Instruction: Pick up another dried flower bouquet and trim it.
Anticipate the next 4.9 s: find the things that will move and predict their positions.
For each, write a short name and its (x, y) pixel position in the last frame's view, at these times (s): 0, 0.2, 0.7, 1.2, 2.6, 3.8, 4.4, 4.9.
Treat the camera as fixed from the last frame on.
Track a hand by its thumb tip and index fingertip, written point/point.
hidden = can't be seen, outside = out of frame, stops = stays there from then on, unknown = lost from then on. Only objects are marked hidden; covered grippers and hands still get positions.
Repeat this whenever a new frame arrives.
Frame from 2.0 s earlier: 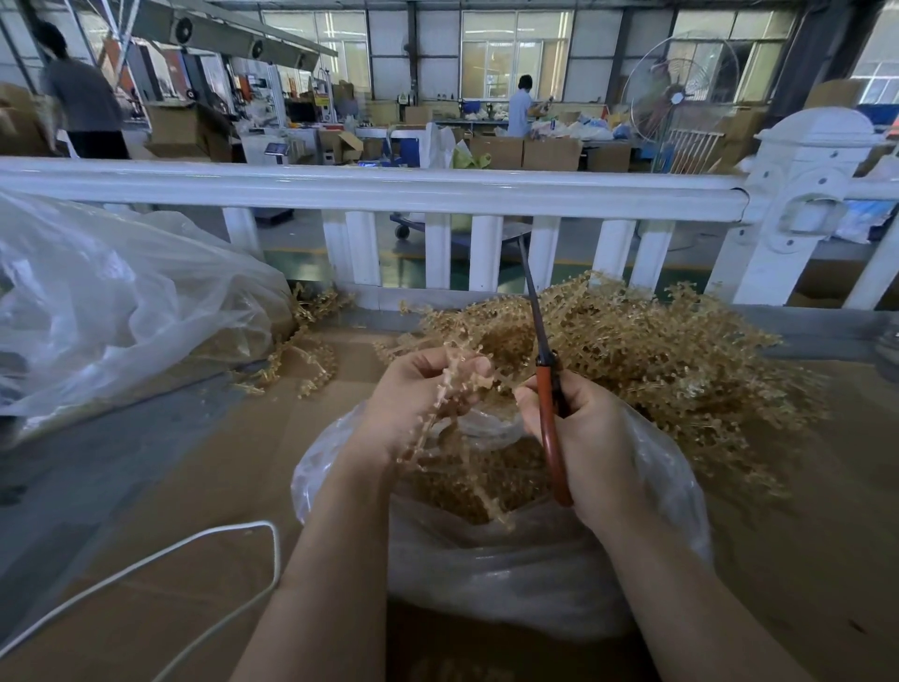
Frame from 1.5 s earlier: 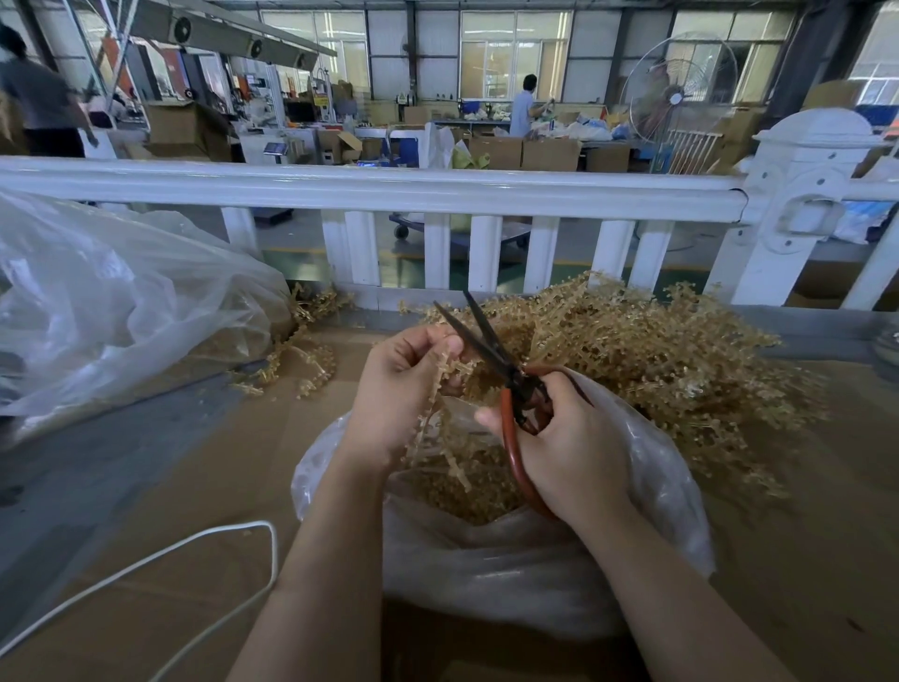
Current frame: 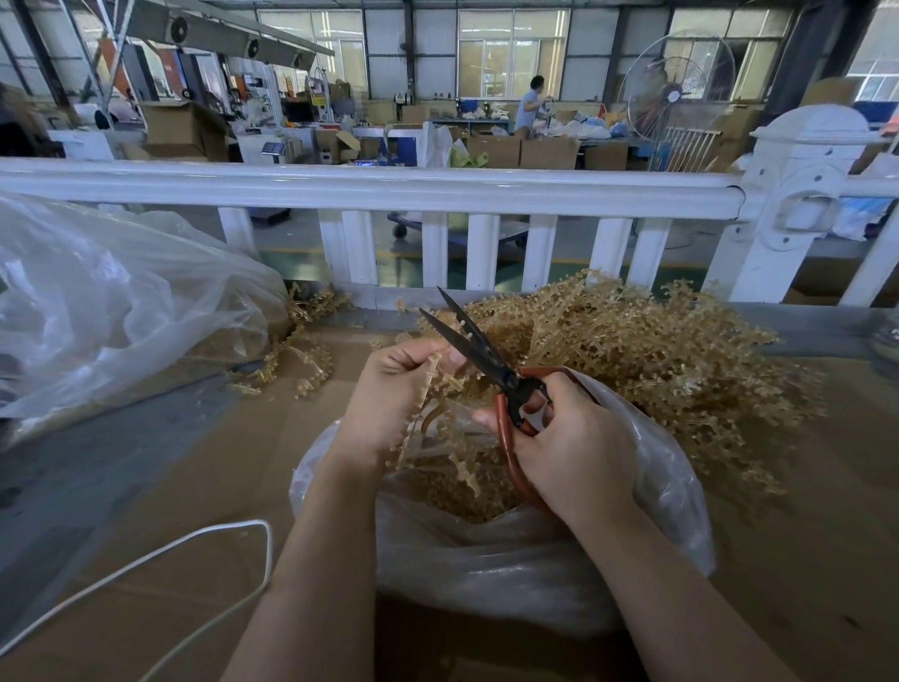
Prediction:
red-handled scissors: (511, 384) (510, 384) (509, 386) (502, 389) (508, 386) (533, 371) (560, 362) (511, 383)
golden dried flower sprig: (444, 415) (444, 416) (437, 419) (436, 420) (445, 433) (456, 405) (492, 388) (476, 368)
left hand: (462, 355)/(478, 355) (459, 359)/(471, 364) (448, 350)/(464, 347) (450, 348)/(463, 360) (456, 349)/(470, 358) (440, 326)/(472, 339) (488, 387)/(492, 386) (462, 361)/(465, 359)
right hand: (478, 408)/(530, 408) (477, 407)/(528, 408) (476, 411)/(525, 413) (472, 416)/(516, 414) (473, 413)/(514, 407) (494, 393)/(496, 403) (511, 376)/(513, 382) (495, 400)/(505, 401)

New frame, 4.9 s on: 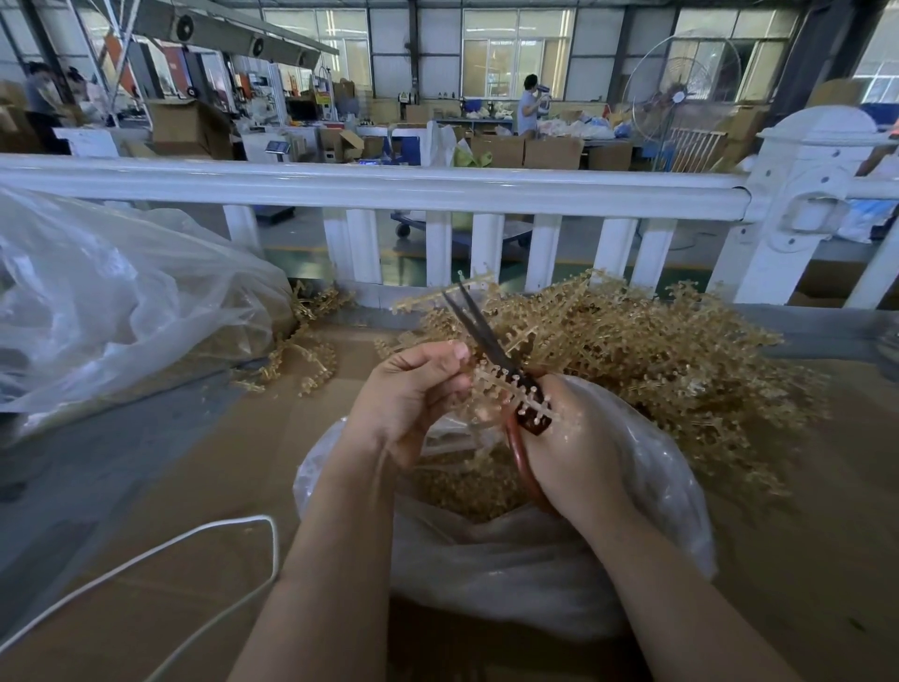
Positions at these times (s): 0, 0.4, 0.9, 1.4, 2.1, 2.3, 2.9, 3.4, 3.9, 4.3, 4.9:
red-handled scissors: (515, 381) (503, 384) (508, 383) (508, 383) (511, 383) (510, 383) (548, 367) (544, 365) (549, 367) (578, 356) (510, 382)
golden dried flower sprig: (482, 366) (475, 366) (464, 364) (465, 365) (468, 364) (466, 365) (469, 377) (488, 389) (493, 386) (468, 378) (466, 389)
left hand: (467, 359)/(470, 356) (456, 363)/(466, 352) (453, 361)/(466, 344) (463, 363)/(472, 344) (463, 355)/(462, 342) (462, 357)/(460, 344) (463, 362)/(471, 357) (497, 378)/(497, 373) (509, 386)/(509, 379) (465, 349)/(463, 358) (458, 351)/(468, 356)
right hand: (500, 398)/(509, 399) (487, 415)/(522, 413) (486, 408)/(532, 408) (490, 399)/(534, 415) (490, 404)/(534, 419) (487, 402)/(527, 415) (526, 382)/(530, 409) (510, 378)/(509, 402) (509, 387)/(512, 397) (533, 367)/(539, 395) (501, 399)/(529, 407)

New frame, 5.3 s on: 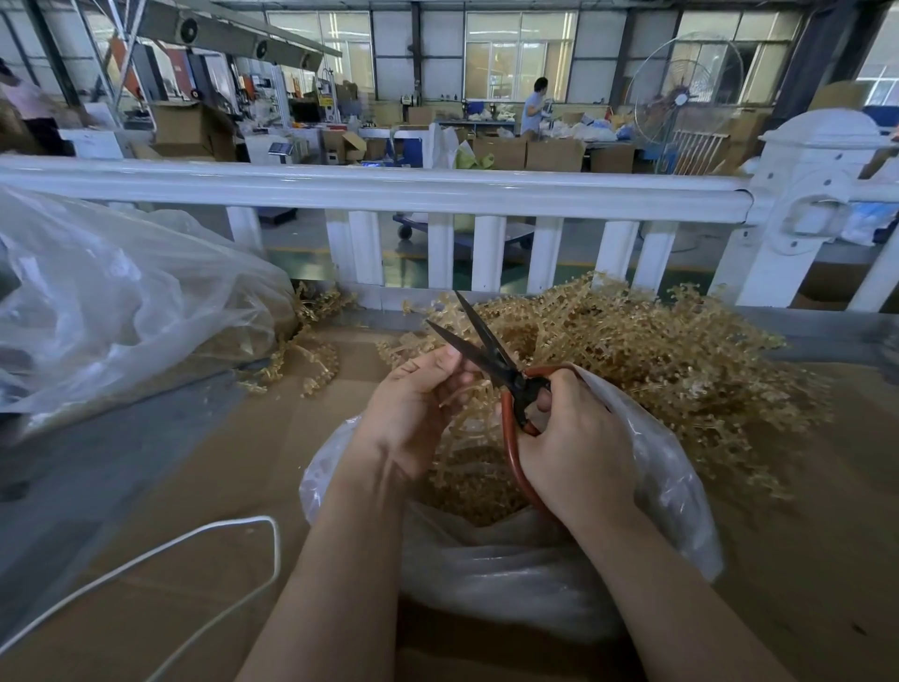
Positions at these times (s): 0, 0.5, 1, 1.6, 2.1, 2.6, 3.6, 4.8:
left hand: (465, 353)/(477, 357) (461, 351)/(473, 349) (461, 347)/(470, 351) (464, 348)/(467, 355) (445, 339)/(462, 341) (435, 328)/(457, 341) (458, 345)/(471, 359) (473, 353)/(484, 357)

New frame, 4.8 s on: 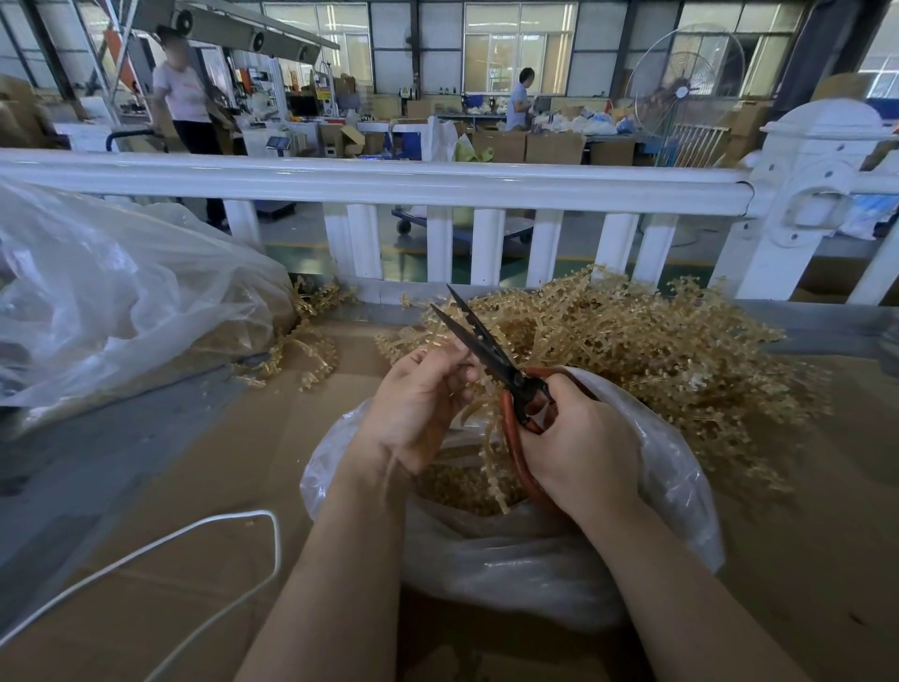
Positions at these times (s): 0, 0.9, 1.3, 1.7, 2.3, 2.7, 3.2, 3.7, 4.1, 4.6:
red-handled scissors: (515, 381) (532, 369) (544, 366) (540, 366) (522, 372) (515, 378) (518, 377) (511, 381) stops
golden dried flower sprig: (480, 391) (482, 379) (516, 413) (505, 406) (481, 399) (477, 398) (479, 397) (471, 397) stops
left hand: (471, 346)/(483, 350) (472, 354)/(463, 357) (504, 382)/(498, 323) (494, 346)/(496, 343) (468, 340)/(478, 347) (466, 350)/(481, 364) (470, 350)/(478, 353) (459, 350)/(477, 341) (462, 346)/(471, 355) (458, 345)/(469, 361)
right hand: (501, 400)/(535, 417) (517, 383)/(525, 412) (511, 384)/(522, 398) (510, 392)/(514, 400) (481, 400)/(517, 398) (482, 411)/(518, 396) (484, 410)/(520, 400) (478, 416)/(516, 397) stops

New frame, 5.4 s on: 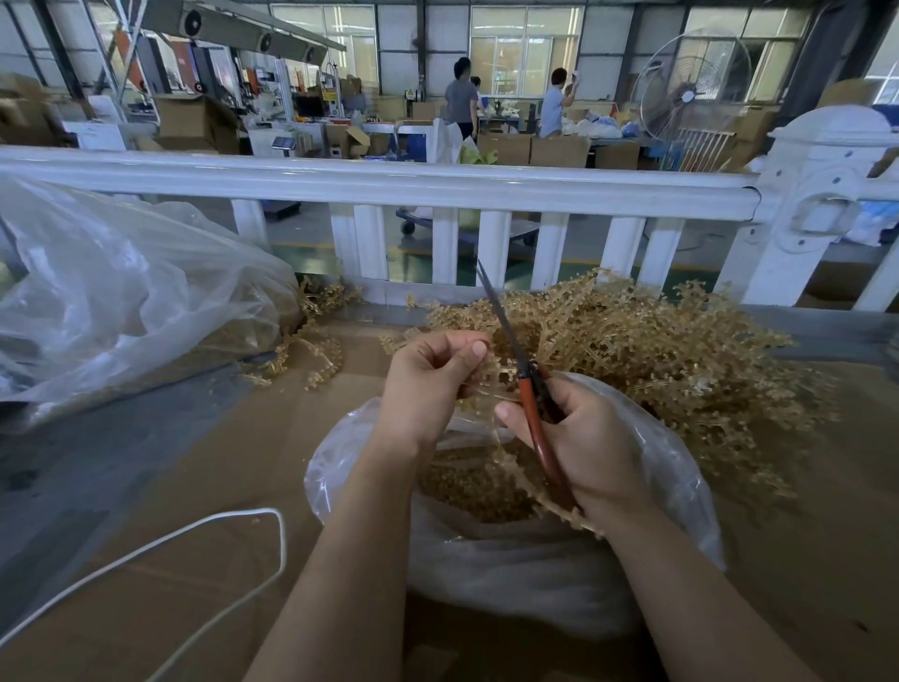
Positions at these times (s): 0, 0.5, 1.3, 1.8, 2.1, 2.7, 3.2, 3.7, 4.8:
red-handled scissors: (527, 375) (558, 365) (562, 362) (534, 372) (517, 382) stops
golden dried flower sprig: (490, 401) (507, 386) (483, 350) (473, 353) (476, 356) stops
left hand: (476, 348)/(489, 343) (466, 346)/(493, 370) (428, 320)/(446, 313) (443, 331)/(446, 319) (456, 345)/(466, 326) (467, 350)/(472, 332) (467, 347)/(472, 334) (467, 357)/(475, 348) (471, 361)/(472, 359)
right hand: (496, 407)/(512, 416) (522, 391)/(523, 398) (530, 378)/(529, 392) (498, 402)/(523, 407) (483, 413)/(523, 397) (486, 412)/(524, 404) (491, 409)/(523, 410) (492, 411)/(536, 418) (494, 412)/(544, 421)

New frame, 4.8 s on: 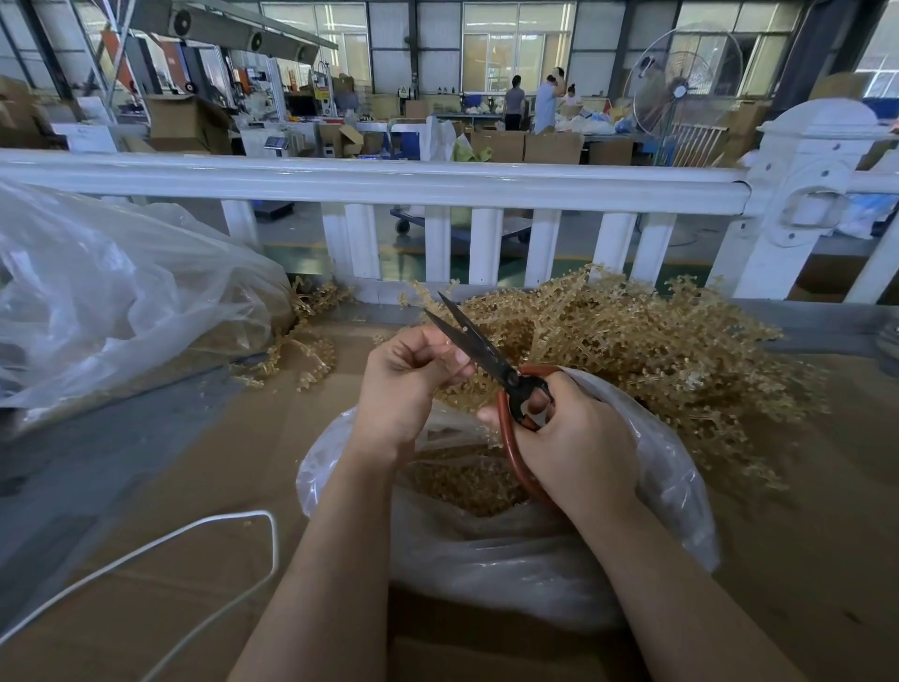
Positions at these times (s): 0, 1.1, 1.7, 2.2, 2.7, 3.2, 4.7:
golden dried flower sprig: (472, 357) (454, 357) (453, 357) (471, 353) stops
left hand: (462, 360)/(462, 358) (411, 309)/(441, 350) (439, 346)/(445, 348) (450, 340)/(461, 340) (464, 345)/(472, 340) (459, 347)/(465, 339) (465, 358)/(468, 350)
right hand: (485, 410)/(535, 419) (476, 419)/(522, 418) (476, 421)/(516, 414) (486, 409)/(527, 407) (485, 408)/(534, 402) stops

